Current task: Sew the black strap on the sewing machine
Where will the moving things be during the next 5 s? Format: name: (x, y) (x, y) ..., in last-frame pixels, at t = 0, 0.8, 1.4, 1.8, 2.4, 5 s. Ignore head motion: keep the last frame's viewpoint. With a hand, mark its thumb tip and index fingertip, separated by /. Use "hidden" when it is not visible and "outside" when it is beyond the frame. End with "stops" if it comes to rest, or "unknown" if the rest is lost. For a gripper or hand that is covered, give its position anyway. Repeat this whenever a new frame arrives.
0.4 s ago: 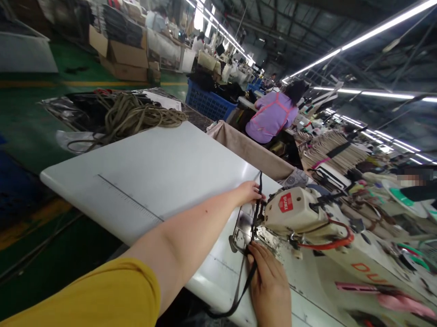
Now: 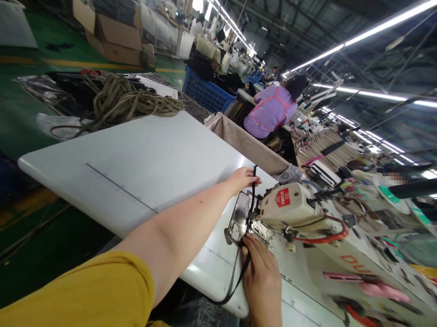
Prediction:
black strap: (248, 227) (248, 227) (248, 226) (248, 226) (248, 224) (244, 240)
left hand: (258, 179)/(255, 172) (255, 178)/(254, 173) (259, 187)/(256, 180) (250, 172)/(249, 168) (239, 159)/(237, 155) unknown
right hand: (244, 250)/(242, 237) (244, 249)/(243, 238) (245, 249)/(243, 238) (244, 249)/(243, 238) (244, 249)/(243, 237) (259, 245)/(253, 239)

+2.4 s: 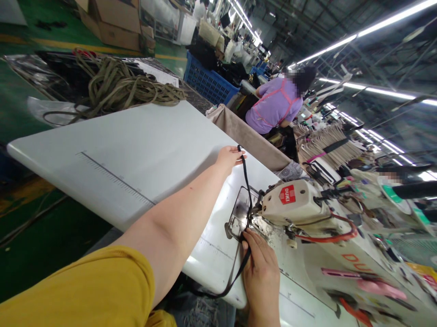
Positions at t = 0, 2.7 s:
black strap: (249, 219) (244, 234)
right hand: (244, 244)/(243, 232) (259, 240)/(253, 234)

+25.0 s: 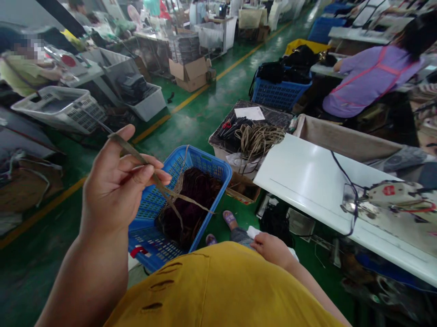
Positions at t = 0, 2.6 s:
olive-brown strap: (156, 180) (195, 190)
white cloth: (255, 233) (234, 212)
left hand: (159, 169)/(132, 127) (186, 187)/(187, 190)
right hand: (254, 241)/(254, 249) (235, 205)/(228, 194)

